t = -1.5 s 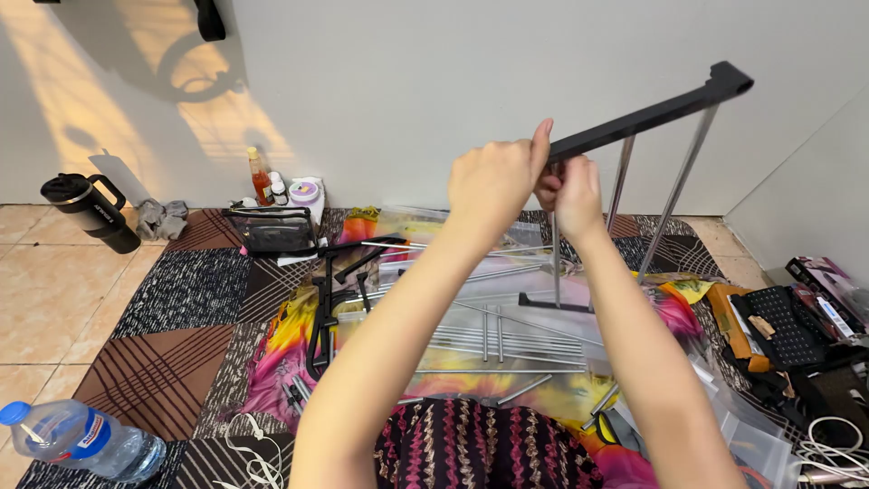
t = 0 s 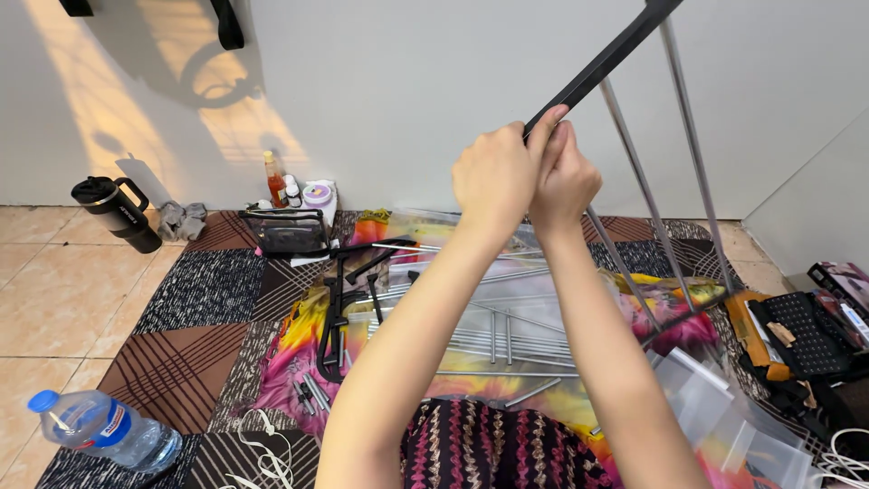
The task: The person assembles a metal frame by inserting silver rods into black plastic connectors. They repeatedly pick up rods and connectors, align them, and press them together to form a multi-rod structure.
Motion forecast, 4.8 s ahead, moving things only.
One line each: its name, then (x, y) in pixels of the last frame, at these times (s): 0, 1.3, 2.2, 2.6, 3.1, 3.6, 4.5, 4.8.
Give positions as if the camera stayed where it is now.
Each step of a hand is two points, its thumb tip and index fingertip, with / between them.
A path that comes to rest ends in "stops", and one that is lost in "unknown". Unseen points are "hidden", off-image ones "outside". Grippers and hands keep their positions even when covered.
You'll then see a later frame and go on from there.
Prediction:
black plastic connector bar: (570, 95) (292, 176) (457, 328) (440, 344) (437, 351) (450, 330) (462, 245) (388, 314)
black plastic connector bar: (679, 322) (676, 218) (651, 190) (629, 197) (603, 199) (613, 172) (720, 165) (673, 184)
long silver rod: (698, 156) (494, 133) (524, 211) (503, 219) (472, 236) (488, 206) (568, 149) (503, 189)
long silver rod: (649, 201) (484, 183) (537, 249) (520, 257) (499, 271) (514, 240) (577, 194) (518, 236)
long silver rod: (607, 244) (475, 230) (552, 291) (534, 301) (525, 300) (540, 278) (545, 227) (533, 291)
left hand: (562, 118)/(521, 159) (281, 200)/(298, 241) (661, 266)/(648, 223) (645, 239)/(641, 239) (641, 260)/(633, 254) (630, 244)/(608, 219) (620, 231)/(606, 215) (630, 235)/(632, 221)
right hand: (557, 126)/(545, 148) (680, 231)/(652, 236) (657, 203)/(665, 222) (631, 208)/(657, 222) (621, 215)/(634, 212) (622, 181)/(636, 188) (731, 184)/(728, 205) (692, 200)/(688, 222)

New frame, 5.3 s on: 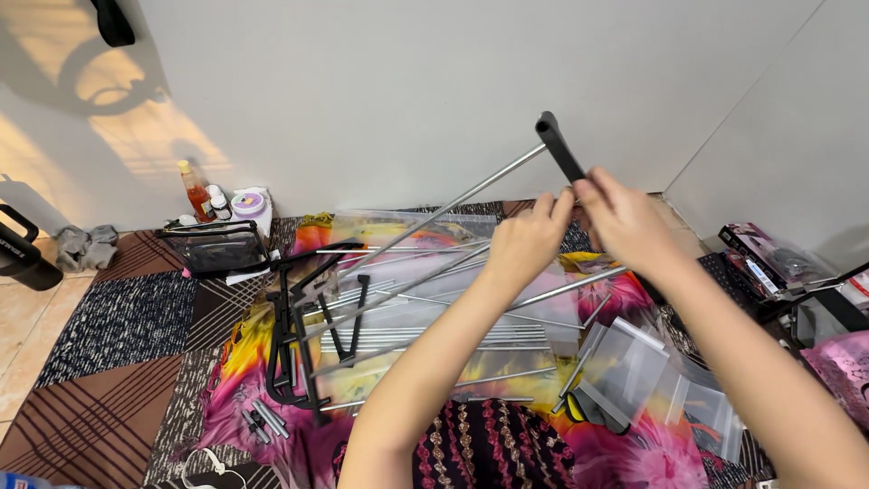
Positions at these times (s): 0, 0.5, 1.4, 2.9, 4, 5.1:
black plastic connector bar: (307, 360) (298, 373) (345, 335) (303, 387) (199, 343) (109, 366)
black plastic connector bar: (587, 190) (571, 199) (589, 186) (563, 119) (593, 258) (754, 140)
long silver rod: (428, 220) (420, 236) (440, 225) (441, 251) (405, 220) (342, 249)
long silver rod: (441, 270) (438, 281) (469, 269) (469, 301) (392, 282) (330, 310)
long silver rod: (482, 314) (473, 329) (490, 325) (490, 358) (378, 347) (295, 368)
left hand: (562, 215)/(559, 197) (563, 231)/(549, 232) (524, 184)/(503, 162) (540, 191)/(538, 186) (533, 190)/(533, 192) (460, 209)/(461, 208)
right hand: (583, 184)/(585, 195) (568, 201)/(579, 210) (588, 187)/(601, 196) (592, 161)/(621, 165) (574, 205)/(562, 161) (647, 178)/(660, 162)

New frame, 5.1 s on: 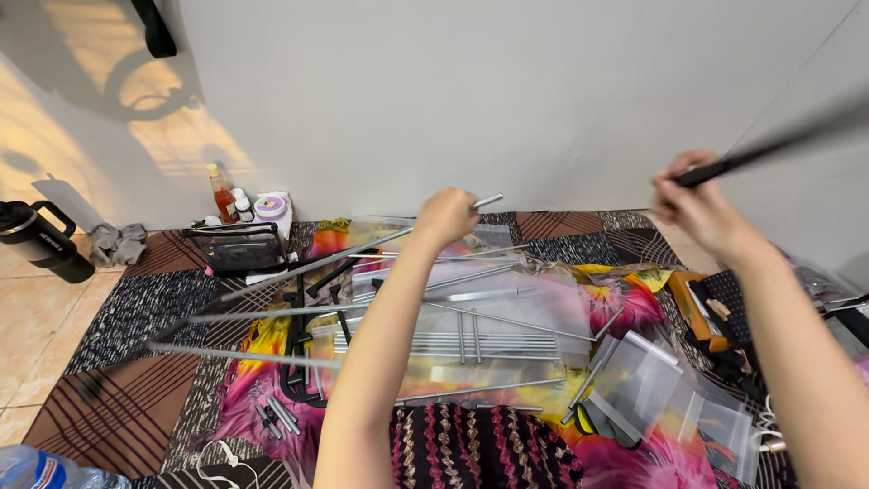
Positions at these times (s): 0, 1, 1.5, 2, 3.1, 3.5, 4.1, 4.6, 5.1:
black plastic connector bar: (143, 350) (342, 383) (342, 383) (342, 383) (342, 383) (342, 383) (381, 327) (502, 268) (636, 219)
black plastic connector bar: (767, 147) (533, 230) (458, 255) (371, 288) (324, 335) stops
long silver rod: (360, 249) (436, 307) (439, 343) (439, 343) (439, 343) (439, 343) (511, 275) (491, 129) (481, 105)
long silver rod: (346, 307) (449, 340) hidden hidden hidden (462, 372) (507, 314) (541, 140) (440, 146)
long silver rod: (312, 361) (461, 373) hidden hidden hidden (464, 402) (513, 343) (594, 142) (418, 179)
left hand: (475, 213)/(475, 212) (528, 261)/(530, 249) (472, 284)/(457, 260) (381, 321)/(372, 307) (372, 350)/(365, 330) (453, 392)/(448, 369) (482, 326)/(483, 317) (523, 192)/(521, 190) (497, 169)/(453, 143)
right hand: (661, 184)/(674, 169) (566, 289)/(560, 283) (478, 307)/(479, 289) (390, 335)/(385, 309) (393, 352)/(387, 329) (512, 346)/(528, 327) (563, 331)/(591, 325) (523, 275)/(538, 253) (600, 199)/(602, 189)

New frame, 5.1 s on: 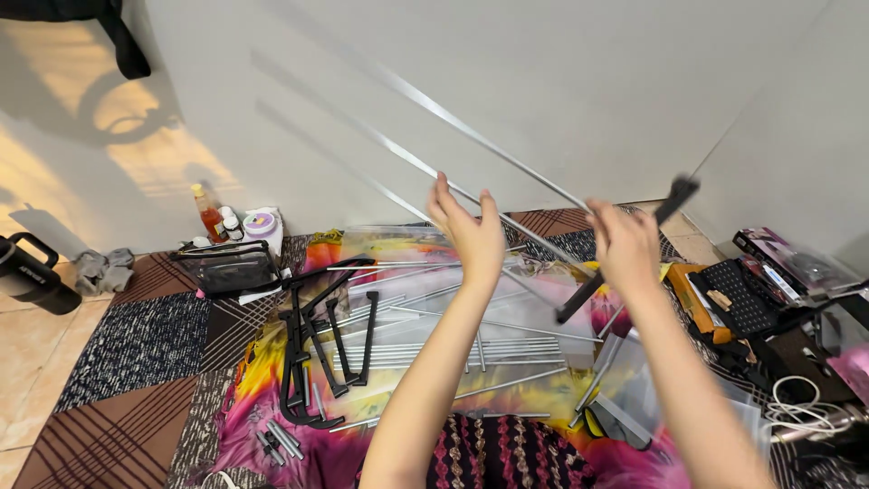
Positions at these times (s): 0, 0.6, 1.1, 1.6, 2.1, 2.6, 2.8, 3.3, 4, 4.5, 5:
black plastic connector bar: (627, 249) (564, 172) (552, 176) (561, 161) (566, 213) (601, 171) (602, 207) (592, 192) (622, 261) (600, 347) (587, 378)
long silver rod: (468, 132) (487, 311) (494, 331) (483, 319) (476, 332) (495, 341) (493, 339) (452, 350) (478, 351) (462, 397) (443, 428)
long silver rod: (428, 170) (452, 286) (471, 288) (444, 290) (454, 314) (477, 295) (471, 311) (426, 310) (463, 317) (452, 366) (452, 385)
long silver rod: (407, 206) (438, 242) (446, 240) (430, 242) (431, 275) (447, 247) (441, 270) (417, 270) (417, 260) (383, 145) (334, 184)
left hand: (486, 191)/(441, 167) (509, 206)/(504, 188) (528, 195)/(520, 203) (546, 189)/(525, 186) (549, 253)/(530, 243) (545, 216)/(535, 208) (536, 261)/(530, 255) (549, 228)/(539, 221) (482, 203)/(465, 219) (411, 95)/(408, 135) outside/(154, 20)
right hand: (590, 218)/(591, 208) (562, 175)/(573, 173) (543, 178)/(571, 189) (559, 164)/(569, 174) (561, 209)/(578, 214) (605, 176)/(607, 199) (600, 210)/(608, 219) (590, 204)/(586, 228) (624, 254)/(614, 273) (605, 334)/(587, 360) (583, 361)/(585, 376)

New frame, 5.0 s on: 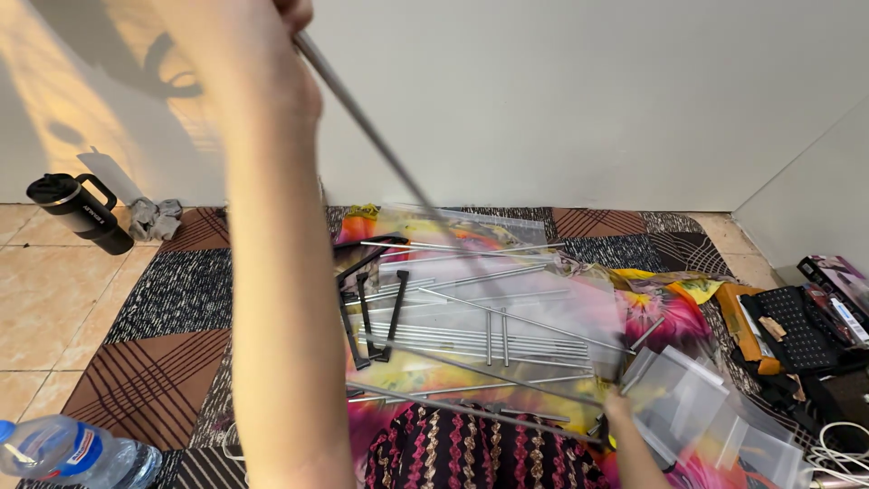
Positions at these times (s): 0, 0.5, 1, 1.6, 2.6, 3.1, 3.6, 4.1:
black plastic connector bar: (614, 383) (565, 354) (565, 354) (565, 354) (565, 354) (582, 377) (701, 332) (626, 208)
long silver rod: (462, 410) (458, 401) (458, 401) (458, 401) (458, 401) (458, 401) (561, 371) (550, 315)
long silver rod: (475, 371) (450, 370) (450, 370) (450, 370) (450, 370) (450, 370) (546, 338) (523, 284)
long silver rod: (387, 156) (469, 178) (559, 204) (610, 201) (480, 338) (471, 331) (471, 331) hidden
left hand: outside (287, 108)/(329, 117) (338, 181)/(366, 168) (426, 186)/(454, 175) (421, 330)/(419, 327) (485, 377)/(481, 368) (566, 357)/(560, 352) (579, 268)/(577, 249)
right hand: (613, 365)/(613, 381) (596, 295)/(584, 280) (681, 207)/(665, 192) (691, 207)/(699, 191) (561, 334)/(555, 331) (575, 368)/(588, 371) (686, 331)/(702, 328) (638, 223)/(639, 219)

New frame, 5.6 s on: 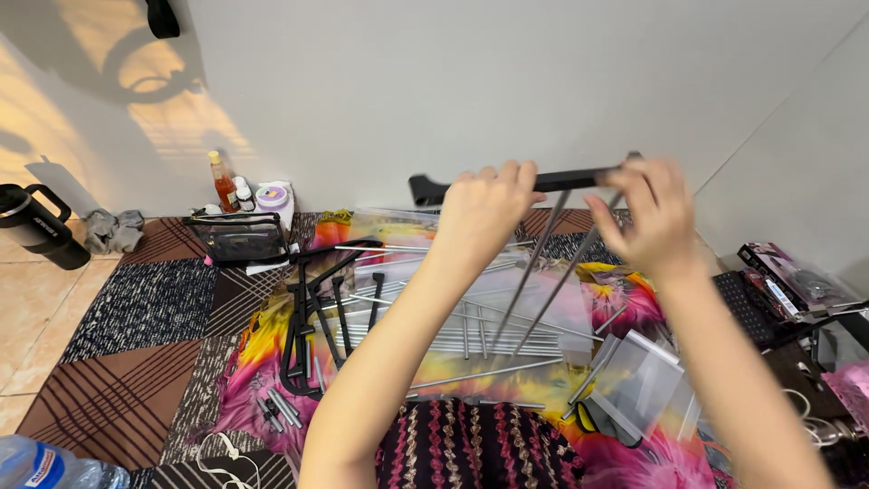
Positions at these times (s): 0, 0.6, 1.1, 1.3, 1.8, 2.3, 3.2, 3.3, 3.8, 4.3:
black plastic connector bar: (536, 183) (483, 170) (497, 193) (497, 193) (493, 205) (483, 181) (473, 192) (467, 191) (484, 210) (357, 162)
long silver rod: (568, 269) (571, 200) (573, 205) (587, 207) (567, 209) (611, 227) (586, 229) (607, 244) (584, 245) (516, 146)
long silver rod: (527, 274) (531, 272) (537, 263) (545, 270) (537, 279) (591, 274) (562, 285) (564, 289) (539, 297) (541, 247)
left hand: (543, 196)/(517, 182) (487, 184)/(454, 180) (509, 199)/(475, 201) (505, 205)/(473, 206) (505, 215)/(470, 221) (495, 192)/(464, 198) (477, 207)/(445, 202) (477, 204)/(447, 206) (477, 223)/(447, 210) (373, 168)/(348, 184)
right hand: (595, 200)/(604, 190) (522, 181)/(511, 213) (538, 181)/(516, 205) (538, 188)/(529, 217) (530, 197)/(511, 220) (516, 179)/(518, 187) (504, 196)/(504, 194) (498, 193)/(500, 193) (512, 211)/(503, 235) (525, 204)/(528, 204)

